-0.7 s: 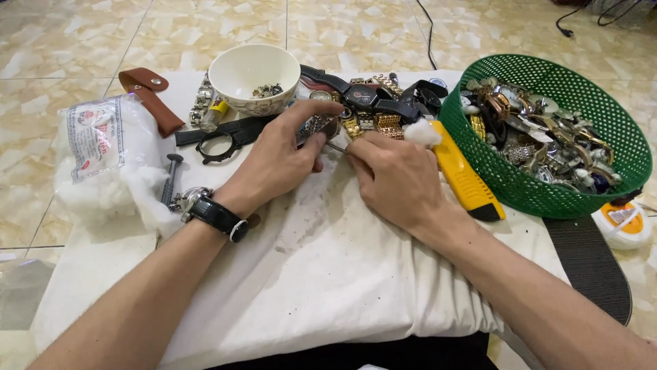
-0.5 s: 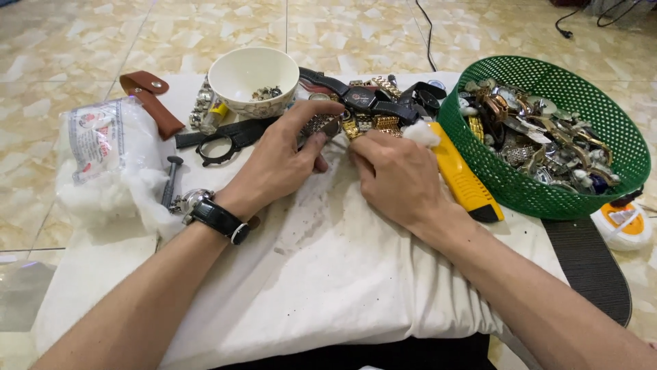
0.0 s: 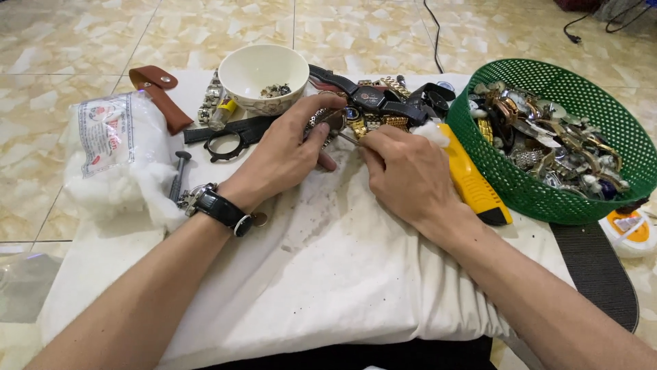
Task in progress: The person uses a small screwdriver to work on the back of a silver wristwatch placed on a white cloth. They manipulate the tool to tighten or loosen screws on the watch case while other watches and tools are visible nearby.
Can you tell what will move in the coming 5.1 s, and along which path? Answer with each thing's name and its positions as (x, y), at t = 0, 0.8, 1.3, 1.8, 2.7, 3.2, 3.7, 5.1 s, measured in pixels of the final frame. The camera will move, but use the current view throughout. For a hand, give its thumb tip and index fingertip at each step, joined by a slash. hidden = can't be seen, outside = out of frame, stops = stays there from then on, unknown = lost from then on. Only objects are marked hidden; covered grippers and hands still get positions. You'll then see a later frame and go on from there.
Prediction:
slim metal tweezers tool: (354, 142) (345, 148) (347, 143) (345, 138) (345, 135) (347, 133) (347, 135) (368, 158)
left hand: (324, 127)/(348, 102) (320, 124)/(345, 102) (319, 122)/(344, 101) (320, 133)/(341, 99) (315, 133)/(335, 99) (317, 133)/(337, 99) (316, 134)/(336, 98) (316, 138)/(340, 103)
right hand: (363, 144)/(363, 152) (356, 143)/(348, 160) (355, 144)/(354, 152) (359, 137)/(353, 145) (355, 136)/(354, 147) (362, 131)/(352, 145) (355, 137)/(350, 144) (600, 201)/(584, 182)

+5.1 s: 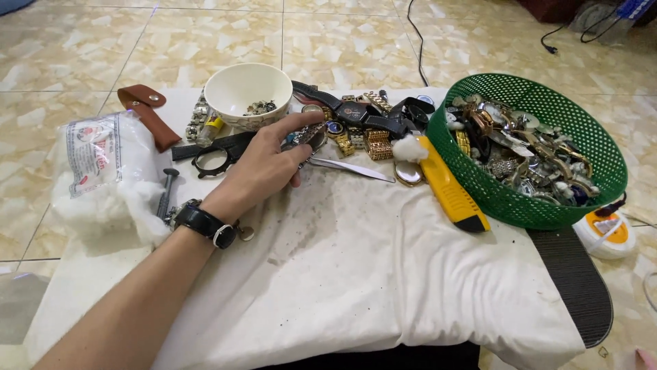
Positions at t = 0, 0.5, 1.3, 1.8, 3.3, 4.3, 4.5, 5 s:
silver metal-band wristwatch: (310, 137) (302, 132) (308, 137) (310, 142) (327, 157) stops
slim metal tweezers tool: (352, 170) (343, 166) (348, 158) (338, 156) (356, 157) (351, 163) stops
left hand: (301, 151)/(324, 117) (299, 145)/(316, 111) (292, 144)/(310, 112) (298, 156)/(312, 111) (327, 168)/(311, 109) (332, 167)/(304, 109) (333, 166)/(302, 109) (328, 167)/(299, 112)
right hand: (569, 207)/(554, 189) (356, 184)/(367, 168) (352, 166)/(347, 157) (350, 155)/(344, 161) (358, 162)/(346, 151) (349, 166)/(338, 161) stops

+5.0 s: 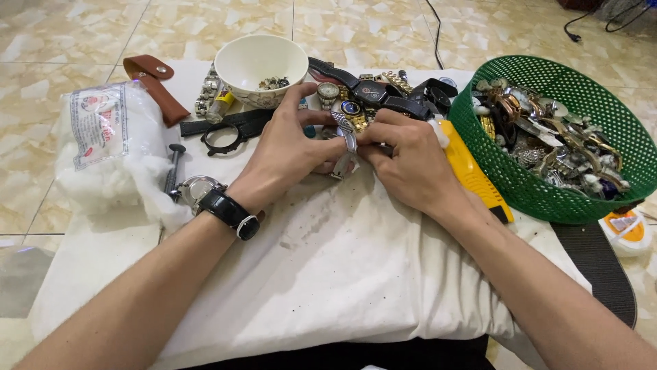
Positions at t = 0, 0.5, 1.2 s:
left hand: (344, 148)/(314, 88) (346, 147)/(314, 88) (328, 147)/(313, 102)

